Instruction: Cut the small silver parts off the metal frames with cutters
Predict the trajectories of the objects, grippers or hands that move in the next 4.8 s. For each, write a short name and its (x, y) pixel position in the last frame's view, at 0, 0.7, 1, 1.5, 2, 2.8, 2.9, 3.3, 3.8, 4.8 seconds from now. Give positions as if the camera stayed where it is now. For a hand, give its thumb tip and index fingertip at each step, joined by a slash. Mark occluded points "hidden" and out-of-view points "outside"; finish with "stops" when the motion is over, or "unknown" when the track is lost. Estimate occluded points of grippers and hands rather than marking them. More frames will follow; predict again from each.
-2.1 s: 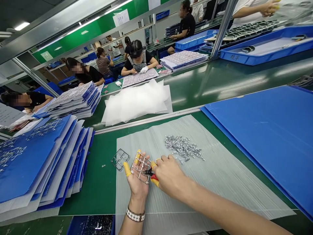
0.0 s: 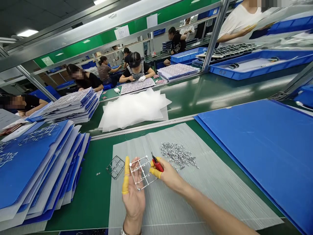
red-handled cutters: (157, 164) (146, 173) (141, 177) (141, 179) (142, 179) (142, 179) (142, 180) (148, 169) (147, 170) (151, 175)
silver metal frame: (143, 173) (137, 181) (135, 179) (134, 179) (135, 178) stops
left hand: (124, 172)/(126, 159) (128, 166)/(137, 161) (121, 168)/(135, 160) (121, 172)/(134, 161) (122, 173)/(134, 160) (123, 172)/(134, 160) (123, 172)/(135, 160) (121, 168)/(136, 159) (125, 169)/(139, 160) (122, 168)/(137, 159)
right hand: (151, 169)/(152, 168) (146, 174)/(148, 169) (141, 180)/(144, 173) (140, 183)/(143, 174) (140, 182)/(145, 174) (141, 182)/(145, 175) (142, 183)/(145, 175) (147, 172)/(151, 167) (146, 171)/(150, 167) (151, 177)/(154, 171)

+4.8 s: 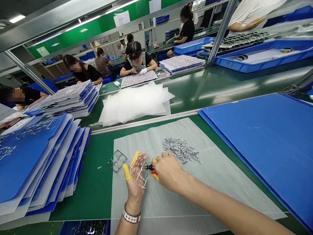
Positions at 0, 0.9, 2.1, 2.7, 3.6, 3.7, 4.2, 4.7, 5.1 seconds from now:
red-handled cutters: (153, 170) (149, 176) (170, 174) (160, 179) (173, 163) (174, 162) (168, 162) (158, 160) (157, 159)
small silver part: hidden hidden hidden hidden (154, 169) (154, 169) (154, 169) (148, 161) (147, 162)
right hand: (154, 171)/(157, 166) (150, 178)/(153, 172) (173, 175)/(170, 175) (162, 181)/(158, 180) (167, 167)/(166, 165) (167, 166)/(167, 164) (161, 165)/(162, 164) (149, 160)/(150, 157) (148, 160)/(149, 156)

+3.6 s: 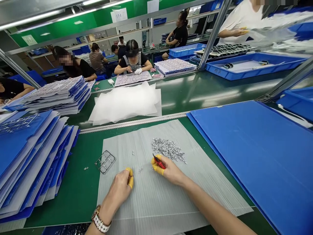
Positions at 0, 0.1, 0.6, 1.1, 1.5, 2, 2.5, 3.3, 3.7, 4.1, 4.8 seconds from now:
red-handled cutters: (159, 163) (160, 162) (155, 162) (144, 160) (144, 159) (144, 162) (145, 161) (152, 172) (152, 172) (158, 169) (158, 157)
small silver part: (140, 169) (140, 169) (140, 169) (135, 162) (134, 162) (135, 162) (136, 161) (139, 170) (139, 170) (142, 169) (153, 167)
left hand: (130, 178)/(132, 179) (129, 177)/(130, 178) (131, 169)/(131, 163) (133, 163)/(132, 162) (131, 164)/(131, 163) (134, 163)/(133, 163) (134, 163)/(134, 161) (138, 170)/(137, 168) (137, 170)/(138, 170) (141, 168)/(140, 167) (154, 168)/(153, 166)
right hand: (153, 167)/(153, 165) (153, 166)/(154, 164) (147, 165)/(149, 164) (136, 161)/(137, 157) (134, 160)/(137, 156) (135, 162)/(138, 157) (136, 162)/(138, 156) (153, 173)/(151, 171) (155, 173)/(153, 173) (157, 172)/(158, 173) (153, 162)/(155, 163)

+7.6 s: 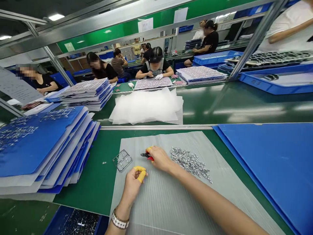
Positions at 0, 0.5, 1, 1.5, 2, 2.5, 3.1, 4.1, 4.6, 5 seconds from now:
red-handled cutters: (149, 156) (151, 160) (153, 157) (153, 155) (158, 144) (168, 167) (172, 171) (205, 170) (186, 174) (169, 175)
silver metal frame: (122, 161) (122, 161) (122, 161) (122, 161) (122, 161) (122, 161) (122, 161) (122, 161) (127, 158) (152, 177)
small silver part: hidden hidden hidden hidden (153, 146) (159, 168) (165, 171) hidden hidden hidden
left hand: (146, 171)/(146, 171) (140, 167)/(139, 168) (141, 169)/(139, 169) (140, 168)/(137, 168) (139, 167)/(137, 167) (156, 168)/(154, 167) (163, 171)/(161, 170) (161, 164)/(161, 155) (129, 165)/(124, 148) (150, 188)/(144, 164)
right hand: (152, 158)/(147, 155) (155, 160)/(148, 157) (155, 158)/(149, 155) (157, 156)/(151, 157) (154, 149)/(150, 141) (159, 168)/(159, 155) (164, 172)/(165, 160) (196, 169)/(197, 163) (178, 174)/(175, 166) (159, 175)/(161, 177)

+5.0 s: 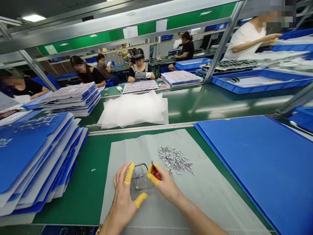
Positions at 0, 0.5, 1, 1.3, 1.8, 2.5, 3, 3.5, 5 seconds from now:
red-handled cutters: (156, 172) (135, 185) (153, 188) (144, 181) (134, 180) (136, 178) (138, 170) (138, 170) (138, 183)
silver metal frame: (140, 177) (132, 171) (120, 176) (125, 178) (126, 179) (127, 179) (128, 180) (129, 180) (127, 176)
left hand: (139, 188)/(132, 165) (128, 168)/(129, 159) (107, 168)/(119, 160) (114, 168)/(125, 160) (114, 171)/(127, 162) (114, 171)/(127, 161) (115, 171)/(129, 161) (115, 171)/(129, 161) (114, 169)/(126, 159)
right hand: (147, 174)/(149, 176) (133, 186)/(131, 186) (149, 190)/(145, 172) (140, 185)/(137, 172) (133, 183)/(136, 174) (136, 179)/(139, 173) (137, 173)/(141, 167) (138, 173)/(142, 167) (139, 184)/(143, 178)

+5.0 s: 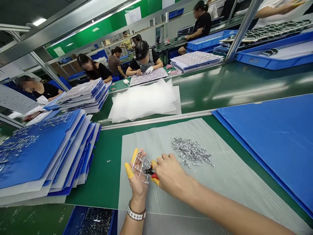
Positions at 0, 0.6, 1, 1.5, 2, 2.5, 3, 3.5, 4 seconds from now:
red-handled cutters: (153, 174) (152, 173) (158, 160) (150, 164) (146, 167) (146, 169) (146, 169) (151, 162) (152, 162)
silver metal frame: (141, 167) (141, 166) (143, 166) (147, 175) (141, 167) (140, 169) (141, 168) (143, 169) (144, 169)
left hand: (127, 161)/(139, 151) (127, 162)/(137, 151) (126, 166)/(126, 153) (138, 156)/(152, 160) (126, 157)/(141, 150) (126, 160)/(139, 151) (129, 161)/(142, 153) (128, 160)/(144, 152) (130, 161)/(145, 152)
right hand: (154, 175)/(157, 169) (155, 174)/(157, 170) (152, 167)/(154, 165) (155, 166)/(152, 162) (146, 170)/(150, 165) (145, 171)/(149, 166) (147, 172)/(150, 168) (152, 163)/(156, 160) (151, 164)/(156, 160)

